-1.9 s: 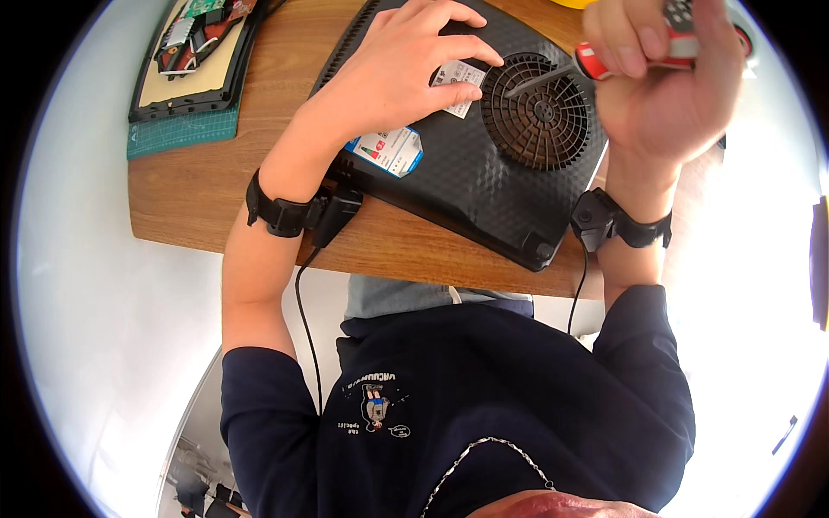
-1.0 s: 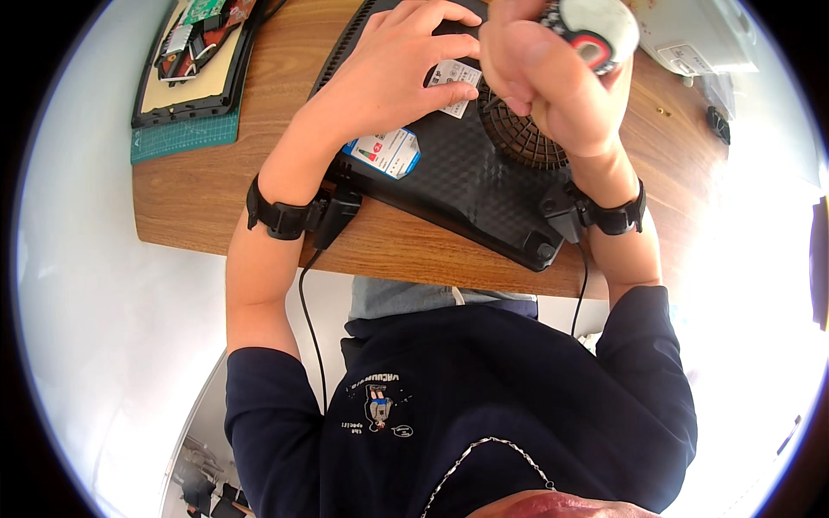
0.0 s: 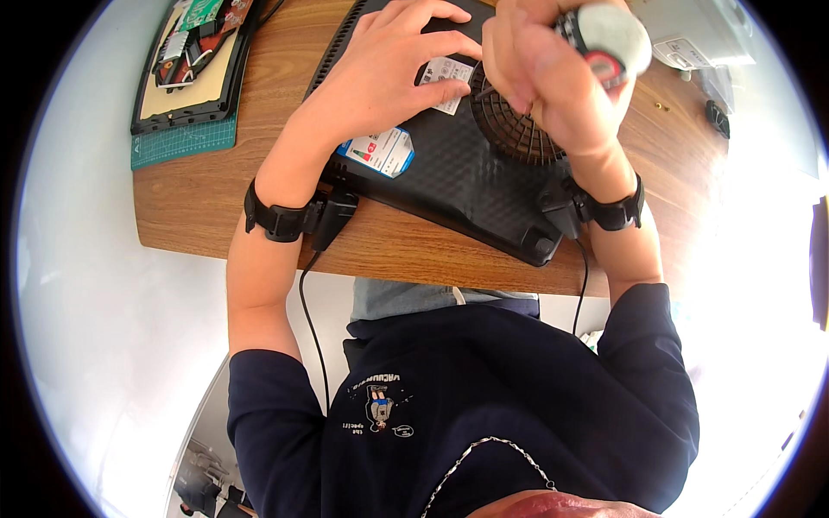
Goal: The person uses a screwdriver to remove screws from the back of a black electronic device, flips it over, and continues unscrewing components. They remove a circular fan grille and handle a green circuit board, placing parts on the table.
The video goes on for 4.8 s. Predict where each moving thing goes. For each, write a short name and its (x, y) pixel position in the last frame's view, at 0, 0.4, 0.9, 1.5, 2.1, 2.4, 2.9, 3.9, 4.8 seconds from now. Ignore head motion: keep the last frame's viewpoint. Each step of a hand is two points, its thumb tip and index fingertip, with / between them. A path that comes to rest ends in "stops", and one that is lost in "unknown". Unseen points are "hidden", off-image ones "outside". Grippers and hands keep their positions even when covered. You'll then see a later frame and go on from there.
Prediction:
black plastic cooker casing: (459, 111) (459, 111) (459, 111) (459, 111) (459, 111) (459, 111) (459, 111) (458, 107) (501, 37)
stars-and-stripes screwdriver: (560, 60) (558, 54) (585, 75) (563, 55) (573, 28) (596, 30) (700, 126) (653, 174) (701, 166)
left hand: (465, 85)/(480, 50) (462, 84)/(475, 52) (460, 82)/(474, 53) (460, 82)/(476, 58) (455, 80)/(476, 63) (447, 81)/(467, 72) (468, 106)/(488, 86) (536, 240)/(547, 224) unknown
right hand: (520, 31)/(533, 8) (564, 5)/(566, 0) (615, 59)/(615, 27) (560, 19)/(568, 10) outside outside (768, 116)/(751, 123) (701, 149)/(688, 154) (677, 128)/(699, 100)

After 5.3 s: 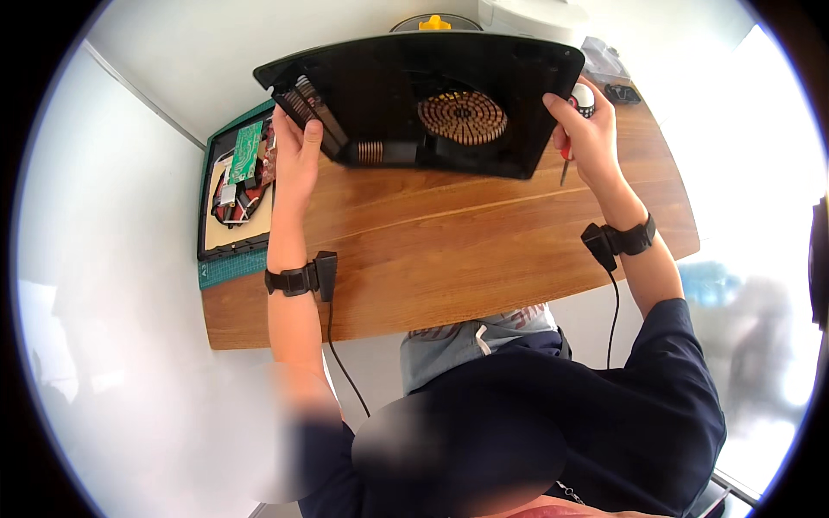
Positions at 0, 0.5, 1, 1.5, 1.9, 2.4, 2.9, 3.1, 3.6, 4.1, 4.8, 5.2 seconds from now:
black plastic cooker casing: (425, 104) (429, 175) (430, 188) (431, 198) stops
stars-and-stripes screwdriver: (571, 133) (568, 156) (569, 129) (469, 148) (462, 141) (460, 139) (461, 138) (464, 137) (448, 199) (449, 209) (459, 151) (452, 156)
left hand: (310, 115)/(289, 94) (322, 137)/(325, 132) (326, 161)/(331, 148) (330, 173)/(336, 161) (323, 176)/(327, 161) (329, 173)/(329, 150) stops
right hand: (545, 95)/(548, 93) (534, 114)/(546, 127) (592, 53)/(559, 60) (482, 126)/(483, 111) (468, 108)/(469, 104) (466, 101)/(466, 105) (466, 100)/(466, 104) (473, 95)/(470, 104) (481, 229)/(461, 219) (480, 249)/(476, 245) (470, 139)/(468, 136) (463, 146)/(460, 142)

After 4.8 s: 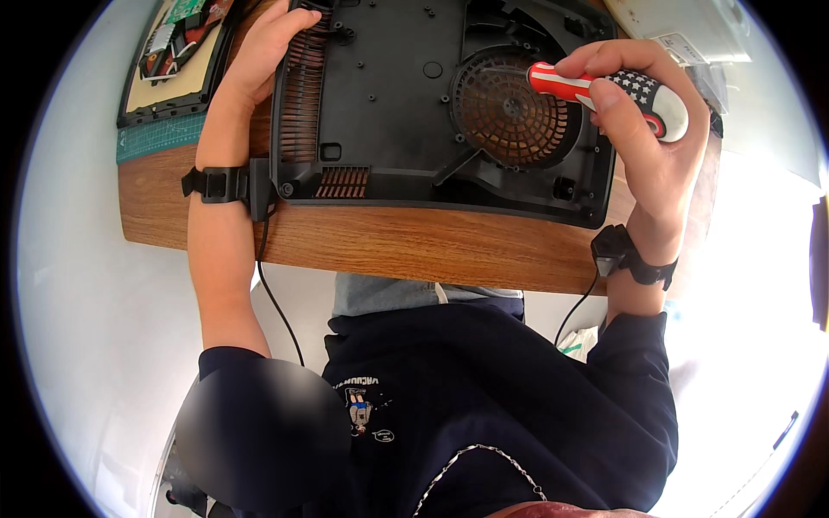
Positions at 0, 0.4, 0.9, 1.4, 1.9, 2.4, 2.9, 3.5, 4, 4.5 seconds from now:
stars-and-stripes screwdriver: (565, 84) (548, 83) (557, 82) (554, 82) (543, 95) (551, 64) (550, 69) (559, 70) (561, 69) (577, 98)
right hand: (600, 87)/(590, 72) (581, 86)/(570, 70) (589, 91)/(579, 71) (590, 81)/(575, 64) (587, 145)/(567, 117) (583, 53)/(582, 30) (588, 64)/(613, 38) (605, 65)/(610, 53) (608, 70)/(604, 48) (624, 115)/(612, 82)

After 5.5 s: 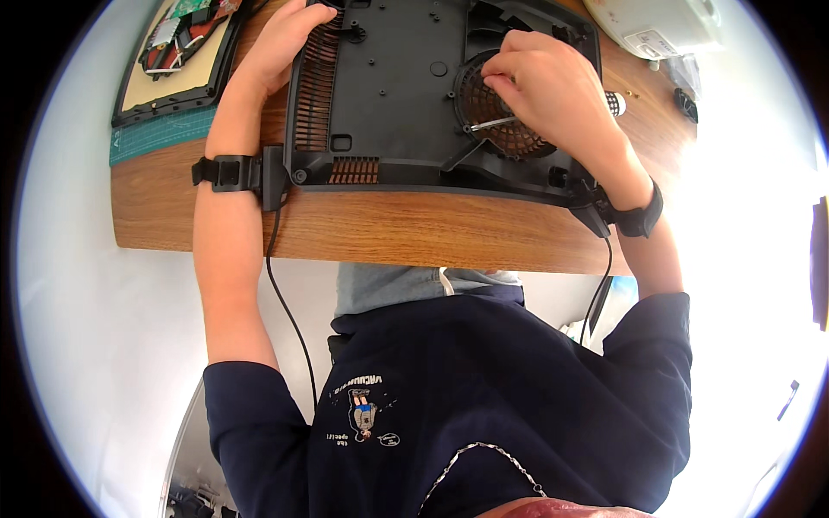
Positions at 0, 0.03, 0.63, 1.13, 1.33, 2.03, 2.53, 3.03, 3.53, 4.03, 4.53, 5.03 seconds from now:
left hand: (329, 8)/outside (333, 7)/outside (346, 3)/outside (350, 1)/outside (349, 1)/outside outside outside (350, 2)/outside outside outside (348, 2)/outside (335, 4)/outside
right hand: (496, 77)/(498, 73) (493, 77)/(496, 76) (485, 71)/(488, 72) (487, 73)/(490, 73) (486, 74)/(488, 72) (491, 76)/(494, 75) (488, 78)/(495, 80) (494, 80)/(499, 79) (490, 78)/(492, 77) (486, 78)/(492, 79) (496, 79)/(499, 75) (566, 124)/(556, 100)

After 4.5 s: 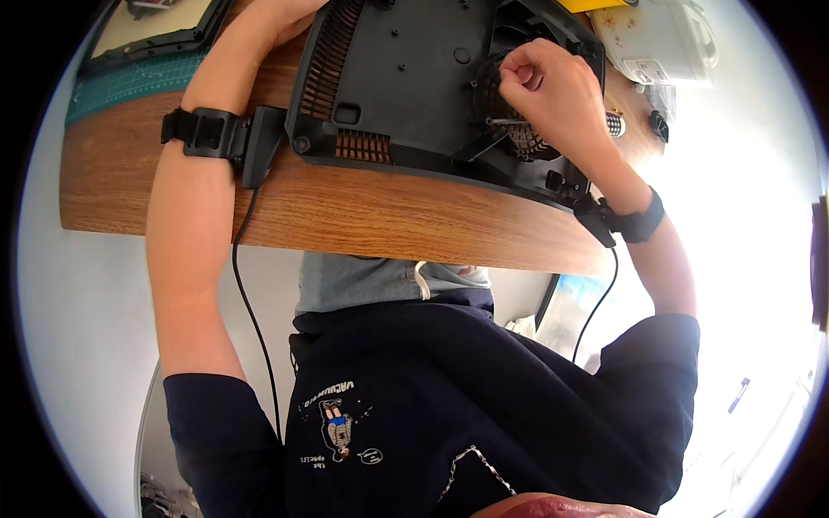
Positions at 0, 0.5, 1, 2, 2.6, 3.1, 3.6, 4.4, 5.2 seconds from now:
black plastic cooker casing: (461, 73) (457, 71) (444, 79) stops
stars-and-stripes screwdriver: (560, 123) (560, 120) (572, 96) (566, 100) (564, 100) (562, 99) (562, 104) (557, 112) (544, 122)
right hand: (508, 77)/(511, 74) (567, 132)/(563, 108) (573, 110)/(568, 86) (564, 114)/(559, 89) unknown

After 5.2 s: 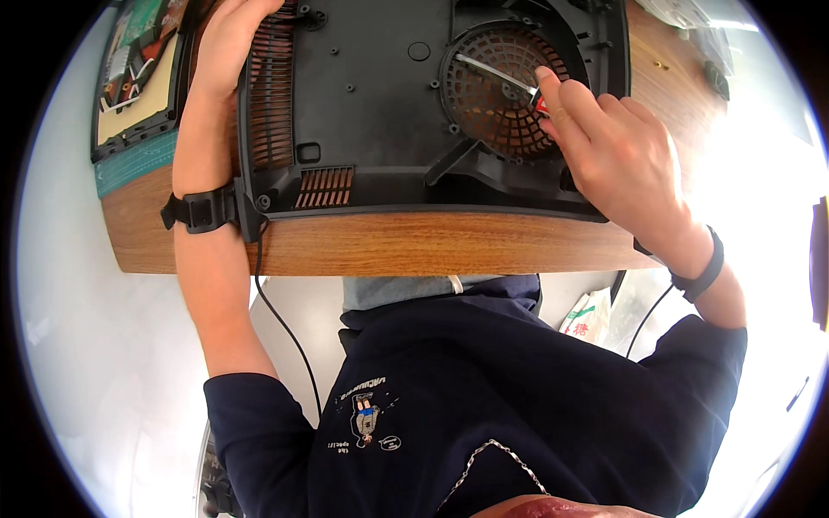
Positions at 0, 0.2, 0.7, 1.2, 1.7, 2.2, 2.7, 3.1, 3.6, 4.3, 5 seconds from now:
black plastic cooker casing: (433, 73) (435, 71) (433, 68) (438, 60) (444, 58) (454, 61) (456, 57) (467, 58) stops
stars-and-stripes screwdriver: (547, 104) (547, 101) (552, 100) (639, 68) (634, 87) (630, 88) (621, 93) (613, 89) stops
left hand: outside outside (282, 1)/outside outside outside outside (450, 48)/(455, 36) (428, 41)/(436, 41) (419, 40)/(432, 37) (415, 27)/(425, 21) (422, 38)/(422, 35)
right hand: (563, 120)/(547, 82) (574, 114)/(551, 80) (566, 115)/(552, 82) (621, 79)/(637, 50) (615, 91)/(626, 75) (607, 94)/(622, 72) (606, 94)/(606, 69) (601, 91)/(604, 66) stops

